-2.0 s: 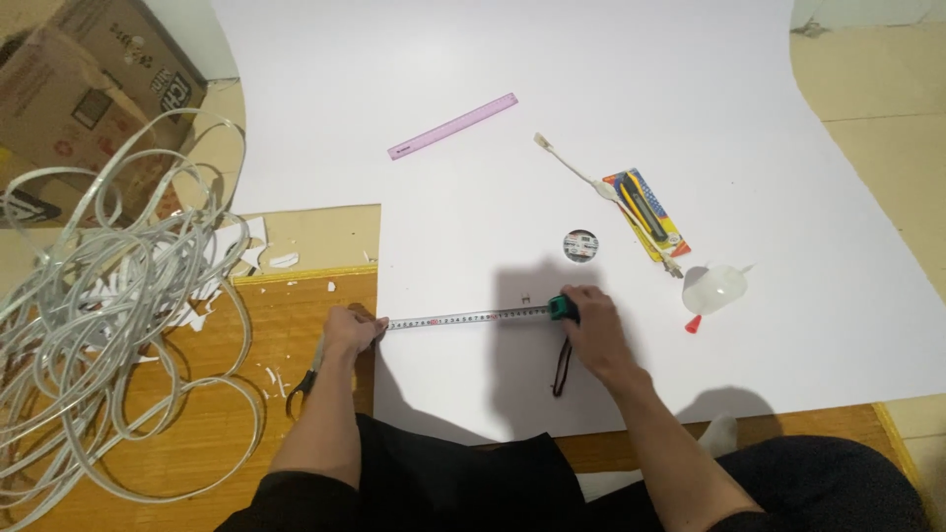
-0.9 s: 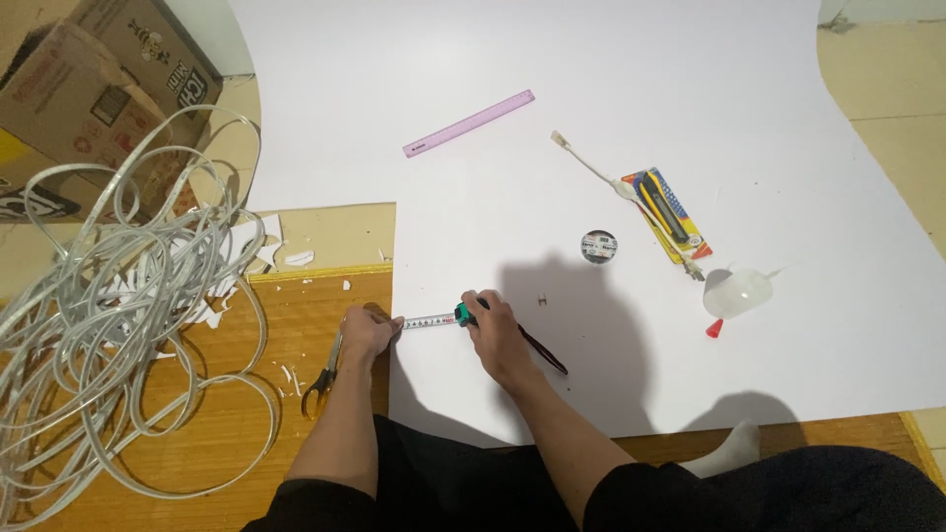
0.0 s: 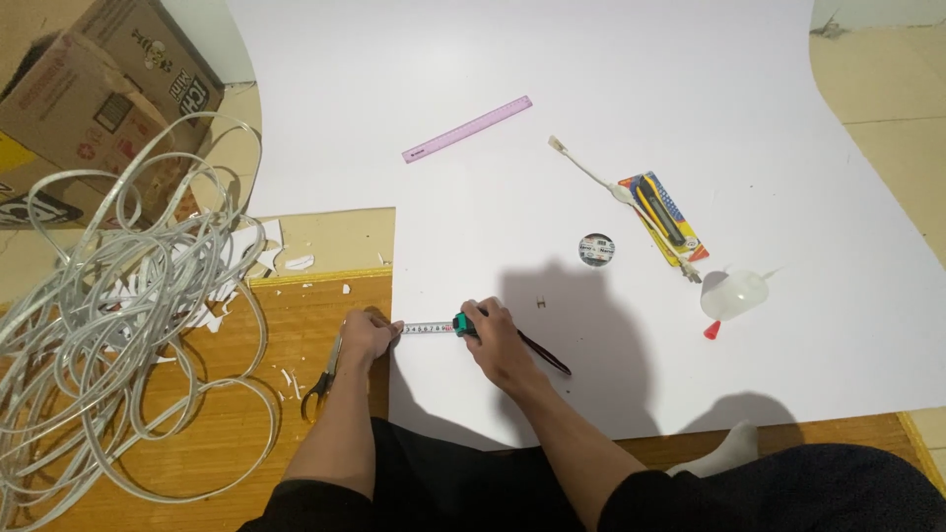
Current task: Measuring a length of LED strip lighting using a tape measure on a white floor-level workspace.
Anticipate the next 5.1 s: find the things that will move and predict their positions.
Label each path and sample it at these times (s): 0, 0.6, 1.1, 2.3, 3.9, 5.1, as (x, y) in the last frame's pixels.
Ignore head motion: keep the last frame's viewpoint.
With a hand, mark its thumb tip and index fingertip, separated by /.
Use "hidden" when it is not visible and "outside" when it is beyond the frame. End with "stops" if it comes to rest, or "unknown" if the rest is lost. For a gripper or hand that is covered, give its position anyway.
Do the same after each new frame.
green and black tape measure: (464, 324) (598, 328) (584, 351) (545, 356) (552, 335) (549, 348)
tangled white LED strip: (130, 303) (130, 303) (130, 303) (130, 303) (60, 320) (101, 321)
left hand: (400, 327)/(389, 331) (397, 325)/(388, 324) (398, 324)/(395, 316) (337, 326)/(343, 324) outside (223, 378)/(204, 389)
right hand: (469, 336)/(463, 311) (593, 342)/(588, 321) (584, 362)/(572, 330) (529, 357)/(535, 361) (532, 301)/(530, 313) (543, 300)/(531, 318)

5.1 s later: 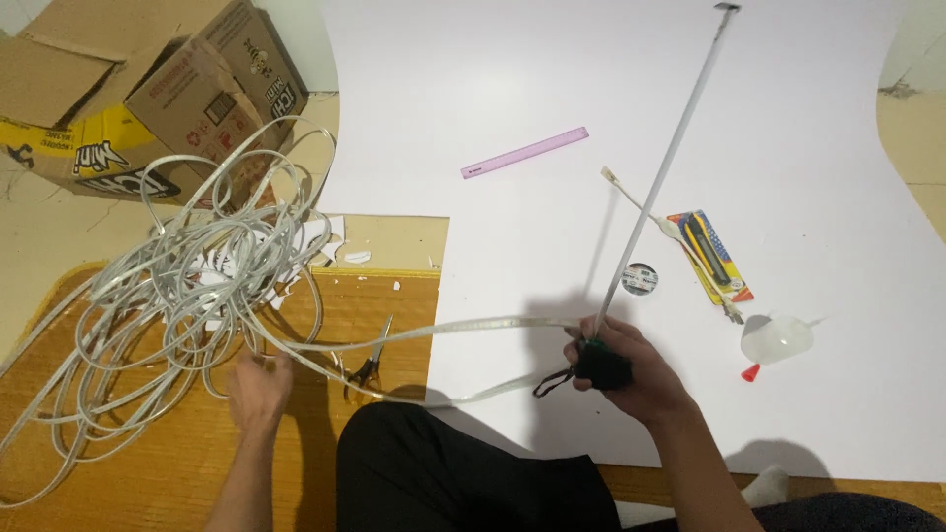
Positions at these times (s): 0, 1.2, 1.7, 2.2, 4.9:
green and black tape measure: (600, 364) (525, 386) (554, 382) (560, 379) (564, 377)
tangled white LED strip: (200, 288) hidden (156, 339) (166, 320) (157, 359)
right hand: (599, 317)/(585, 333) (510, 343)/(485, 352) (535, 346)/(527, 360) (543, 343)/(535, 361) (547, 341)/(541, 355)

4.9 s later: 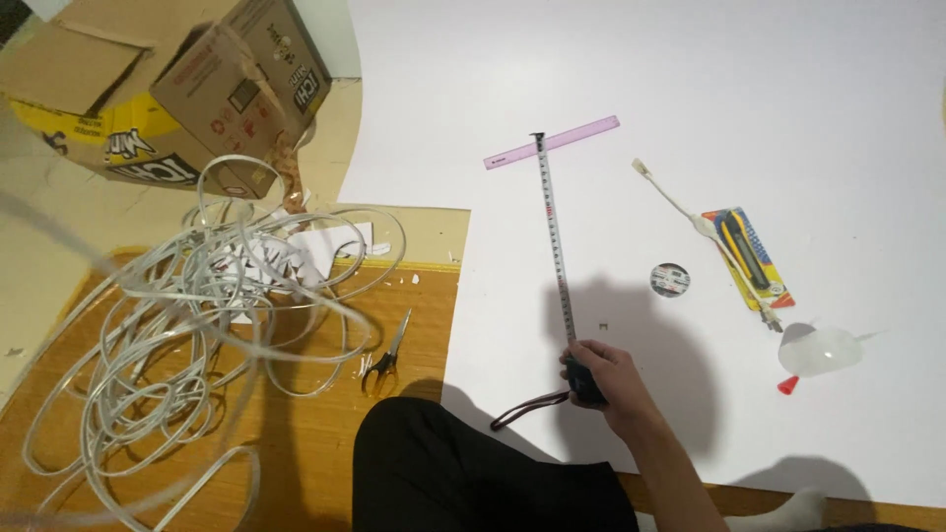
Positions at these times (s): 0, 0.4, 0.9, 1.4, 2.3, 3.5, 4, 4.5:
green and black tape measure: (585, 378) (587, 383) (588, 393) (588, 402) (538, 369) hidden (233, 517) (176, 492)
tangled white LED strip: (185, 340) (176, 342) (185, 354) (169, 364) (175, 398) (209, 365) (211, 365) (79, 392)
left hand: (83, 419)/(88, 399) (266, 460)/(225, 440) (270, 408)/(259, 439) (245, 355)/(214, 344) outside outside outside (69, 481)/(60, 500)
right hand: (569, 341)/(562, 355) (575, 352)/(565, 365) (574, 361)/(566, 375) (576, 372)/(570, 388) (517, 356)/(515, 372) unknown

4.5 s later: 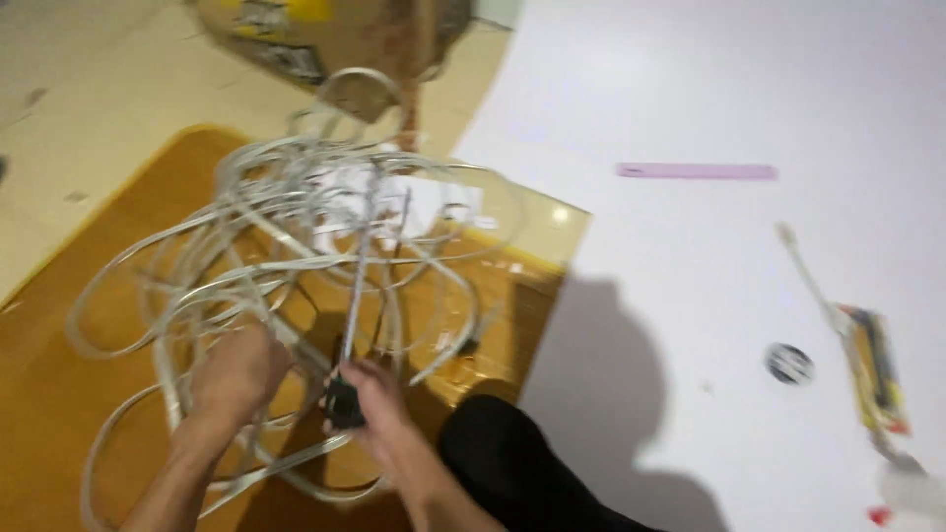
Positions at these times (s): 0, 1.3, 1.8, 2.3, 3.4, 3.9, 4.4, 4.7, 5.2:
green and black tape measure: (343, 400) outside outside outside (893, 531) (817, 519) outside outside outside
tangled white LED strip: (281, 288) (353, 298) (382, 274) (427, 287) (434, 273) (434, 278) (423, 272) stops
left hand: (274, 361)/(257, 373) (226, 275)/(245, 260) (396, 321)/(396, 311) (817, 484)/(807, 481) (720, 388)/(718, 395) (724, 437)/(728, 448) (652, 423)/(638, 422) (674, 397)/(659, 407) (662, 408)/(647, 402)
right hand: (345, 364)/(337, 369) outside (876, 511)/(829, 498) outside (890, 468)/(861, 469) (791, 494)/(767, 488) outside outside outside

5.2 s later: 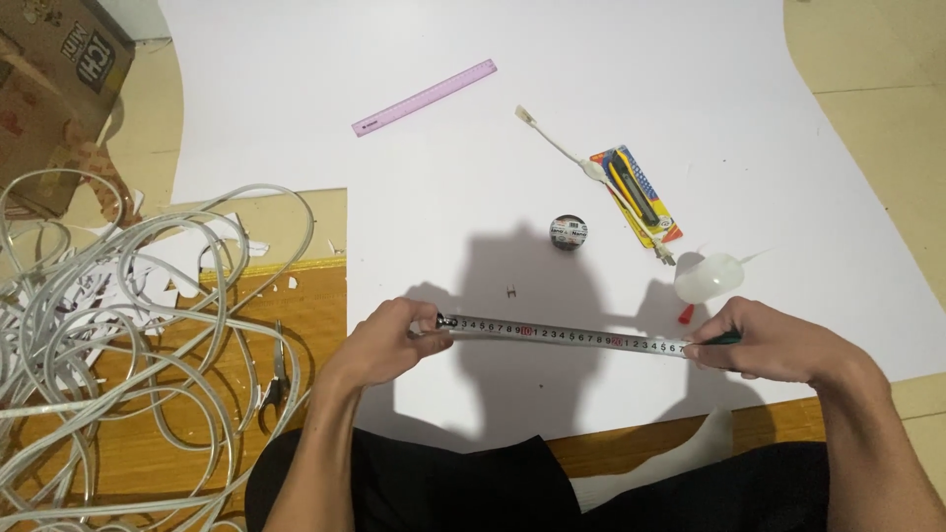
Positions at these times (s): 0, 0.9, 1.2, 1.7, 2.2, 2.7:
green and black tape measure: (721, 340) (715, 329) (693, 344) (685, 345) (683, 346) (826, 371)
tangled white LED strip: (126, 347) (165, 327) (177, 325) (179, 322) (182, 320) (235, 302)
left hand: (446, 345)/(427, 349) (434, 316)/(433, 339) (419, 316)/(421, 331) (378, 302)/(381, 314) (335, 297)/(335, 320) (323, 302)/(328, 320)
right hand: (691, 359)/(703, 380) (689, 352)/(689, 367) (666, 339)/(678, 359) (663, 336)/(662, 349) (658, 330)/(661, 348) (798, 348)/(806, 383)

